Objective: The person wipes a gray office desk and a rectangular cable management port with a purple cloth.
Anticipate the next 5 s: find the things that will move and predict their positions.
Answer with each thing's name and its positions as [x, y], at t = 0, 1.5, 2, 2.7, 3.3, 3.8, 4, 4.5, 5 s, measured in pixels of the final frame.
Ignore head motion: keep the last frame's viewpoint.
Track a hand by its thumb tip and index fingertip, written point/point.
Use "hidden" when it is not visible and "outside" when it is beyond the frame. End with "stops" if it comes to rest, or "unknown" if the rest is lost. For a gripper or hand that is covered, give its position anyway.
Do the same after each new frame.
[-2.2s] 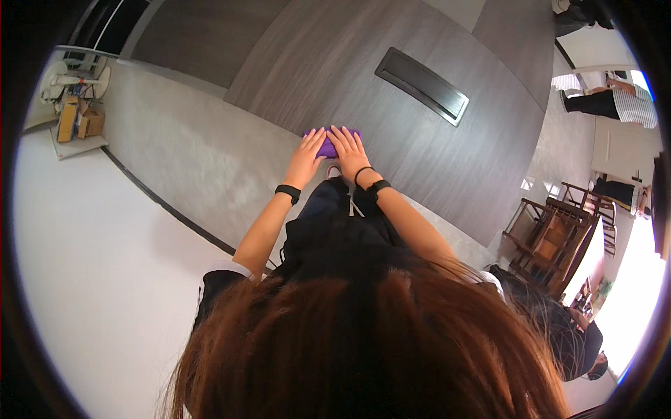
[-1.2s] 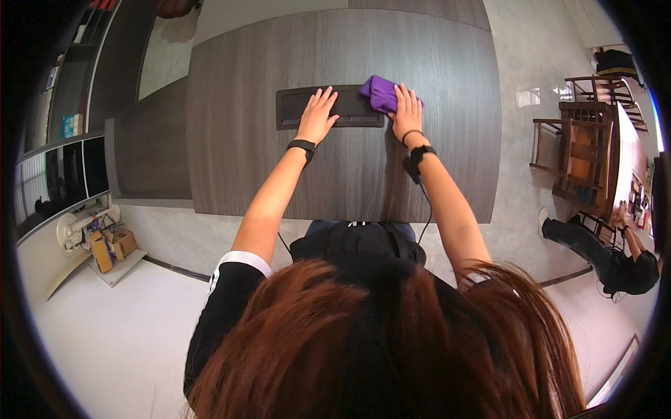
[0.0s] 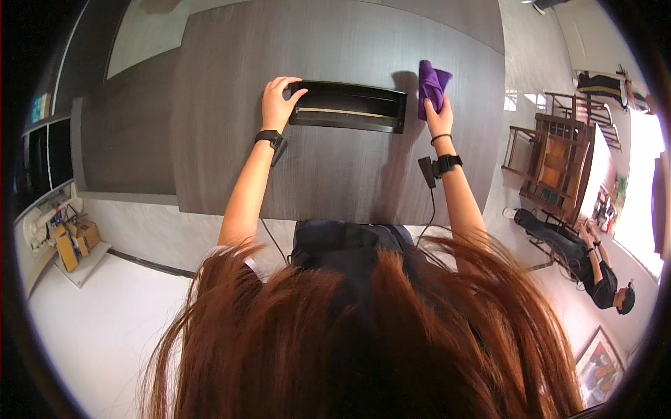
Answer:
purple cloth: [432, 88] [316, 80] [336, 85] [475, 145] [315, 131] [370, 159] [373, 138] [381, 125] [414, 107]
left hand: [304, 89]/[298, 82] [304, 85]/[306, 85] [304, 91]/[304, 83] [296, 142]/[300, 127] [309, 169]/[309, 150] [355, 176]/[372, 152] [364, 156]/[377, 126] [370, 134]/[386, 106] [381, 119]/[392, 97]
right hand: [426, 99]/[436, 95] [323, 97]/[316, 71] [341, 93]/[339, 77] [467, 145]/[480, 143] [319, 151]/[314, 130] [378, 171]/[367, 156] [381, 145]/[370, 130] [388, 135]/[383, 115] [421, 122]/[421, 104]

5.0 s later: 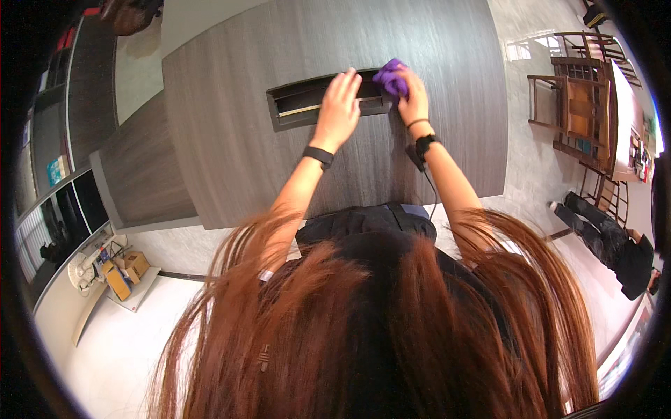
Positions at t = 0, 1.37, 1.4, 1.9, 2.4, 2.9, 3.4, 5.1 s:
purple cloth: [392, 79] [279, 102] [276, 106] [363, 115] [394, 182] [393, 165] [433, 190] [284, 161]
left hand: [356, 102]/[359, 77] [286, 134]/[268, 119] [284, 135]/[260, 121] [354, 145]/[355, 113] [386, 195]/[387, 172] [385, 178]/[387, 141] [426, 203]/[441, 176] [289, 175]/[268, 147]
right hand: [405, 92]/[398, 74] [293, 113]/[277, 96] [288, 117]/[270, 102] [372, 130]/[361, 112] [387, 198]/[393, 170] [389, 170]/[386, 147] [429, 202]/[440, 179] [292, 170]/[270, 152]

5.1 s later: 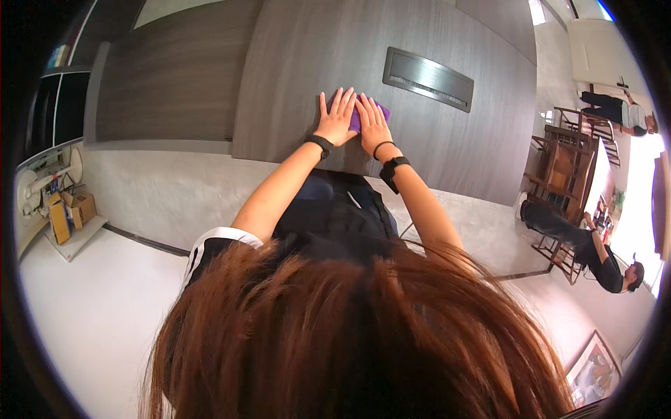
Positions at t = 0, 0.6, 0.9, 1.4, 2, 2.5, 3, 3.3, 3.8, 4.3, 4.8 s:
purple cloth: [363, 115] [370, 52] [373, 39] [376, 48] [274, 110] [269, 140] [268, 132] [270, 134] [280, 92] [296, 29] outside
left hand: [356, 132]/[353, 95] [360, 67]/[365, 34] [363, 52]/[368, 22] [368, 60]/[375, 31] [270, 127]/[262, 92] [266, 157]/[255, 124] unknown
right hand: [364, 128]/[358, 100] [368, 69]/[368, 39] [368, 55]/[371, 27] [374, 62]/[377, 37] [279, 120]/[269, 95] [272, 149]/[261, 126] [271, 143]/[260, 118] [273, 144]/[262, 119] [285, 106]/[274, 77] [298, 40]/[292, 14] outside

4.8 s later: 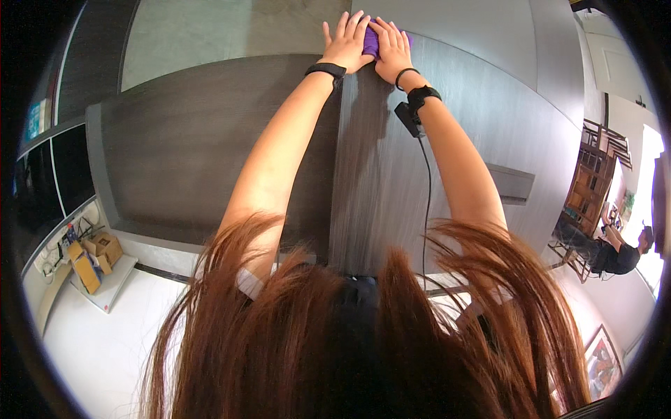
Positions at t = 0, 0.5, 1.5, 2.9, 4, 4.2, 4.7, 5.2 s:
purple cloth: [377, 43] [380, 23] [366, 219] [403, 165] [435, 127] [446, 141] [485, 158] [522, 203]
left hand: [368, 56]/[369, 18] [371, 36]/outside [359, 229]/[358, 203] [391, 177]/[403, 145] [421, 136]/[433, 103] [433, 150]/[445, 117] [471, 167]/[485, 137] [515, 206]/[528, 187]
right hand: [379, 54]/[372, 22] [373, 35]/[374, 4] [365, 225]/[364, 207] [400, 178]/[406, 150] [432, 141]/[440, 114] [443, 154]/[453, 128] [481, 169]/[492, 148] [519, 210]/[531, 197]

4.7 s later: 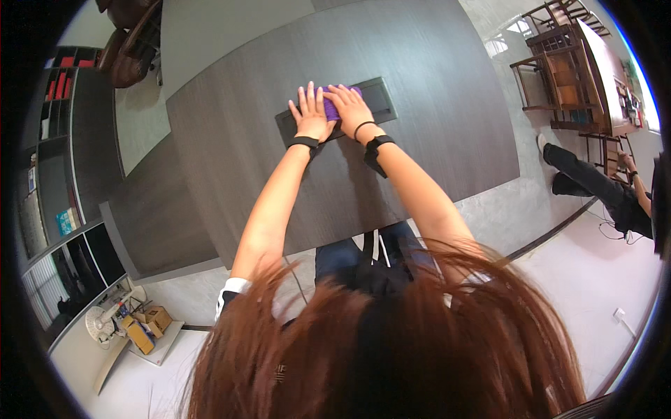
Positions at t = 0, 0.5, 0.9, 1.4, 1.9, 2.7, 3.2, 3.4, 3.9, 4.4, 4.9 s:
purple cloth: [334, 105] [435, 120] [457, 155] [376, 155] [300, 234] [416, 185] [436, 157] [467, 169] [486, 157] [484, 139] [490, 139]
left hand: [332, 122]/[317, 88] [432, 130]/[429, 100] [456, 163]/[460, 138] [379, 171]/[362, 142] [306, 253]/[282, 233] [402, 193]/[411, 163] [424, 173]/[425, 140] [454, 183]/[456, 152] [473, 171]/[480, 140] unknown
right hand: [338, 116]/[325, 92] [437, 132]/[435, 106] [456, 168]/[464, 144] [382, 167]/[369, 144] [308, 242]/[288, 234] [419, 195]/[414, 168] [439, 167]/[433, 144] [469, 178]/[465, 156] [490, 166]/[486, 144] [485, 147]/[480, 126] [493, 145]/[487, 128]

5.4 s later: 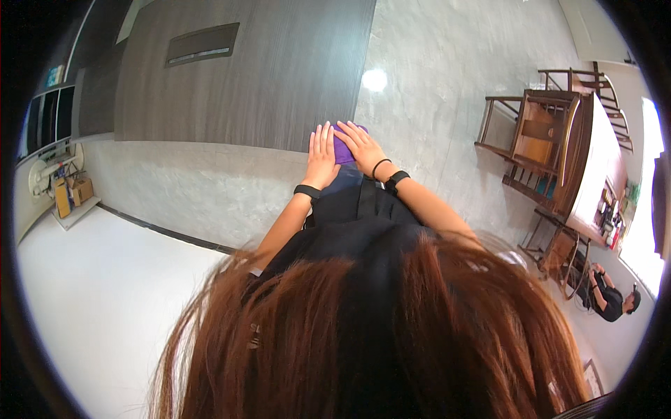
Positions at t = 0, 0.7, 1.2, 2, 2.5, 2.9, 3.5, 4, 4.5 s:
purple cloth: [340, 144] [354, 92] [360, 66] [364, 71] [342, 6] outside outside outside [345, 0]
left hand: [339, 162]/[331, 127] [348, 110]/[337, 76] [359, 85]/[345, 52] [375, 81]/[348, 63] [366, 24]/[338, 12] outside outside outside outside/[342, 3]
right hand: [356, 154]/[337, 130] [366, 99]/[345, 79] [376, 71]/[353, 53] [374, 67]/[352, 65] [357, 6]/outside outside outside outside [358, 1]/[339, 11]

